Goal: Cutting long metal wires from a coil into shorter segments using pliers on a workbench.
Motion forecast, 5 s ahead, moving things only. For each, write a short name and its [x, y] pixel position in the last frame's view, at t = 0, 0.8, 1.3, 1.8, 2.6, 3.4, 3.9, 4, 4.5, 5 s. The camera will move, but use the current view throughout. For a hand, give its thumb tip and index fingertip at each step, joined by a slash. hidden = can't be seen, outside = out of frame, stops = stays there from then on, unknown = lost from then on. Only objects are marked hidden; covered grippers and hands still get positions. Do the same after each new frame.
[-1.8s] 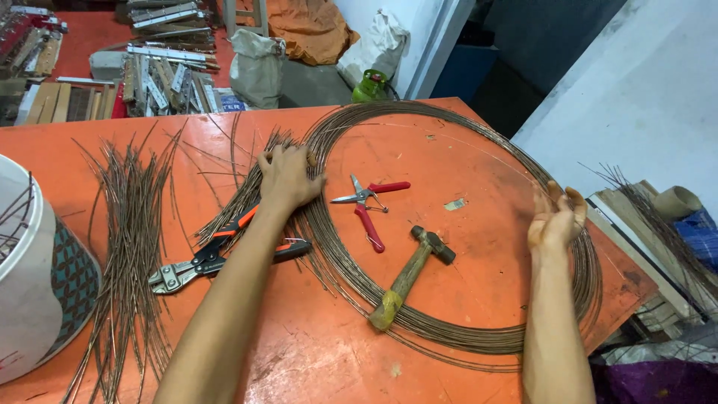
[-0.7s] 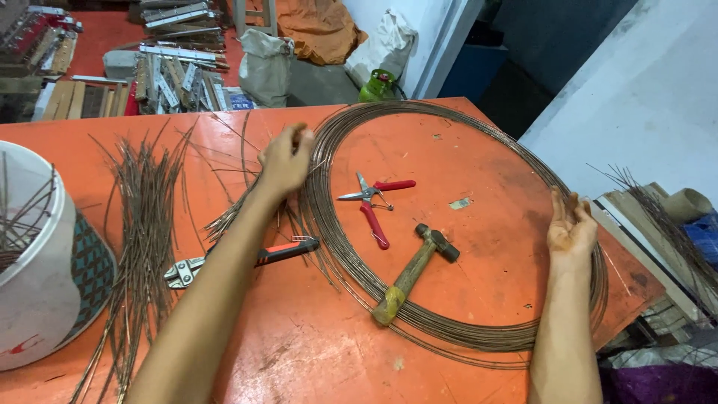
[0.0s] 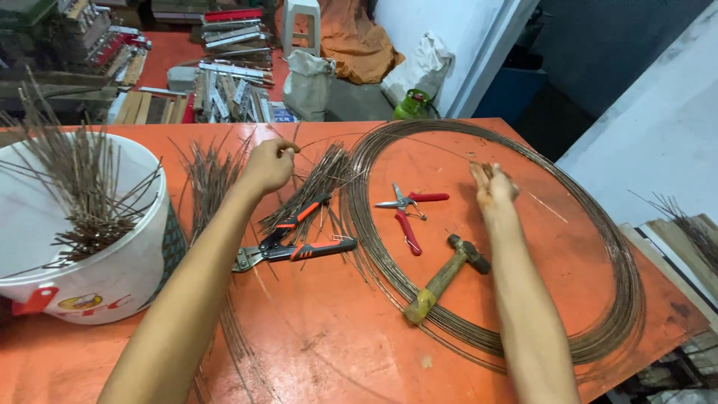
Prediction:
black and orange bolt cutters: [280, 245] [280, 245] [280, 245] [280, 245] [274, 247] [323, 189] [345, 199] [345, 201] [339, 206] [357, 211]
single long copper-colored wire strand: [387, 135] [301, 180] [291, 294] [281, 281] [274, 320] [273, 313] [272, 309] [271, 310] [272, 314] [272, 315]
left hand: [293, 154]/[301, 152] [295, 187]/[298, 181] [271, 208]/[269, 194] [270, 219]/[263, 198] [240, 236]/[238, 213] stops
right hand: [496, 165]/[500, 174] [307, 151]/[310, 145] [265, 289]/[265, 236] [286, 318]/[277, 276] [300, 261]/[296, 243] [356, 205]/[352, 202] [358, 211]/[359, 203] [360, 215]/[361, 207] [345, 223]/[353, 206] [258, 232]/[268, 222]

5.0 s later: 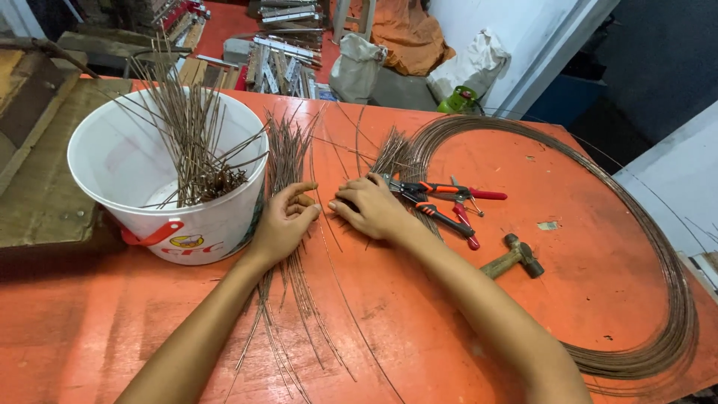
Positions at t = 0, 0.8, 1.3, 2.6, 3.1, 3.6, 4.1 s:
single long copper-colored wire strand: [339, 283] [337, 272] [337, 271] [340, 255] [349, 229] [348, 231] [355, 249]
left hand: [319, 209]/[317, 187] [318, 210]/[317, 187] [317, 207]/[317, 185] [323, 175]/[333, 166] [307, 162]/[311, 140] [312, 165]/[312, 147] [325, 192]/[322, 169]
right hand: [330, 204]/[336, 197] [316, 197]/[314, 179] [314, 193]/[316, 168] [358, 307]/[348, 263] [384, 285]/[365, 253] [383, 286]/[364, 254] [375, 283]/[361, 254]

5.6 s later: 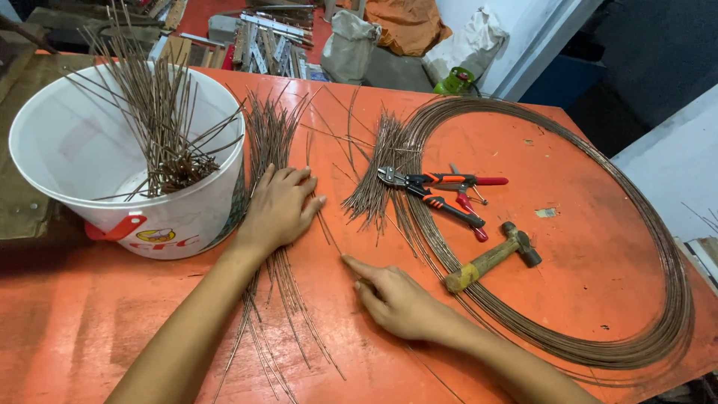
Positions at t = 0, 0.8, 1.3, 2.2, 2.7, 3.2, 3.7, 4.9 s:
black and orange bolt cutters: [417, 185] [417, 185] [417, 185] [417, 185] [417, 185] [417, 185] [417, 183] [403, 220]
single long copper-colored wire strand: [338, 249] [330, 241] [346, 214] [355, 212] [365, 239] [368, 263] [369, 292] [366, 288]
left hand: [323, 197]/[315, 181] [337, 209]/[316, 182] [333, 198]/[332, 190] [356, 214]/[362, 222] [361, 224]/[376, 232] [364, 230]/[405, 251] [349, 220]/[359, 251] [350, 218]/[353, 256]
right hand: [359, 285]/[339, 254] [348, 286]/[336, 251] [364, 258]/[346, 226] [370, 247]/[358, 212] [370, 260]/[384, 207] [373, 252]/[389, 206] [440, 228]/[437, 171] [443, 228]/[402, 222]

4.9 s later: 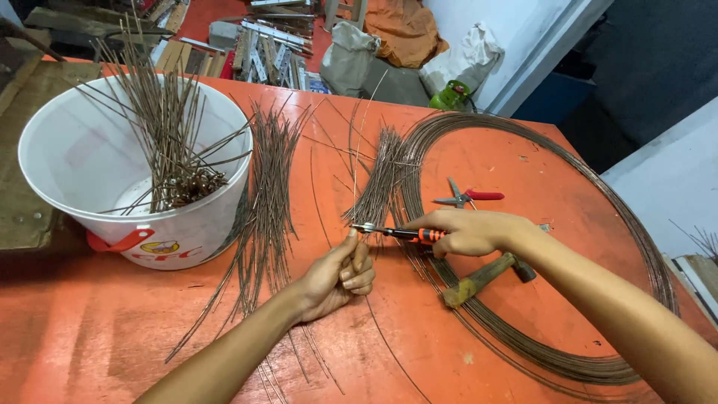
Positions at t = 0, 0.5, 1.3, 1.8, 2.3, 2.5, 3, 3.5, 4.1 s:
black and orange bolt cutters: [404, 233] [397, 233] [394, 240] [386, 234] [398, 215] [405, 209] [417, 202] [432, 196] [472, 185]
single long copper-colored wire strand: [367, 301] [367, 303] [370, 313] [375, 320] [383, 328] stops
left hand: [352, 230]/[355, 268] [352, 232]/[355, 269] [353, 239]/[352, 275] [349, 236]/[351, 274] [364, 247]/[365, 285] stops
right hand: [443, 243]/[402, 235] [413, 246]/[401, 247] [412, 252]/[404, 253] [399, 252]/[395, 246] [398, 240]/[399, 238] [406, 234]/[411, 234] [413, 225]/[421, 230] [421, 218]/[422, 226] [457, 212]/[447, 205]

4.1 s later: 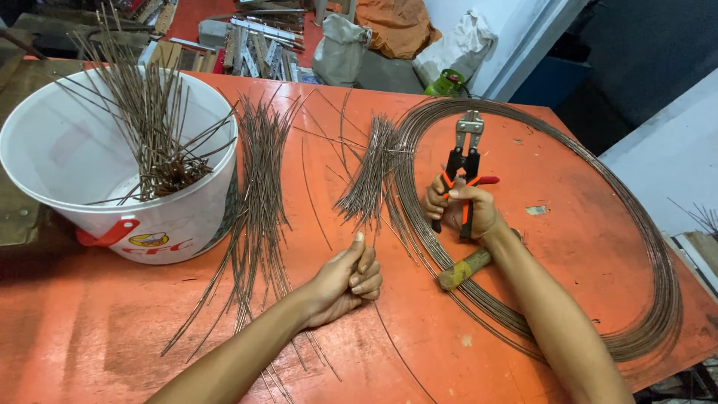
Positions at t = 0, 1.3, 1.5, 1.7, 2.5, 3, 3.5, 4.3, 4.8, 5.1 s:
black and orange bolt cutters: [463, 166] [461, 163] [461, 163] [458, 162] [400, 186] stops
single long copper-colored wire strand: [379, 314] [378, 311] [379, 310] [379, 311] [378, 308] [377, 309] [378, 308] [362, 291] stops
left hand: [358, 232]/[360, 269] [359, 233]/[362, 269] [359, 233]/[361, 270] [362, 234]/[359, 270] [363, 228]/[360, 267] [361, 229]/[360, 266] [360, 224]/[354, 260] [326, 196]/[324, 232] [324, 194]/[322, 229] [330, 193]/[327, 230]
right hand: [450, 194]/[440, 187] [447, 180]/[427, 181] [446, 182]/[428, 180] [446, 180]/[426, 181] [390, 204]/[411, 181] [390, 206]/[414, 178] [395, 212]/[400, 183] [356, 270]/[369, 215] [352, 271]/[374, 202] [358, 263]/[377, 203]

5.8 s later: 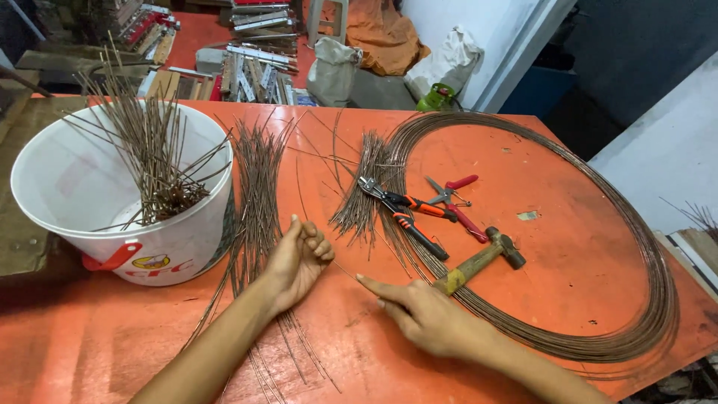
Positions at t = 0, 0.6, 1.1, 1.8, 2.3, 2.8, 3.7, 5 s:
single long copper-colored wire strand: [350, 275] [382, 281] [391, 272] [397, 268] [432, 279] [513, 314] [561, 322] [467, 344]
left hand: [294, 215]/[310, 236] [316, 241]/[342, 248] [320, 237]/[347, 251] [366, 237]/[331, 195] [430, 281]/[428, 276] [475, 295]/[465, 299] [512, 305]/[516, 306] [430, 311]/[433, 316]
right hand: [382, 301]/[358, 276] [427, 302]/[392, 283] [453, 298]/[408, 275] [438, 301]/[412, 272] [456, 309]/[435, 281] [573, 351]/[543, 327] [609, 340]/[602, 333] [484, 365]/[545, 379]

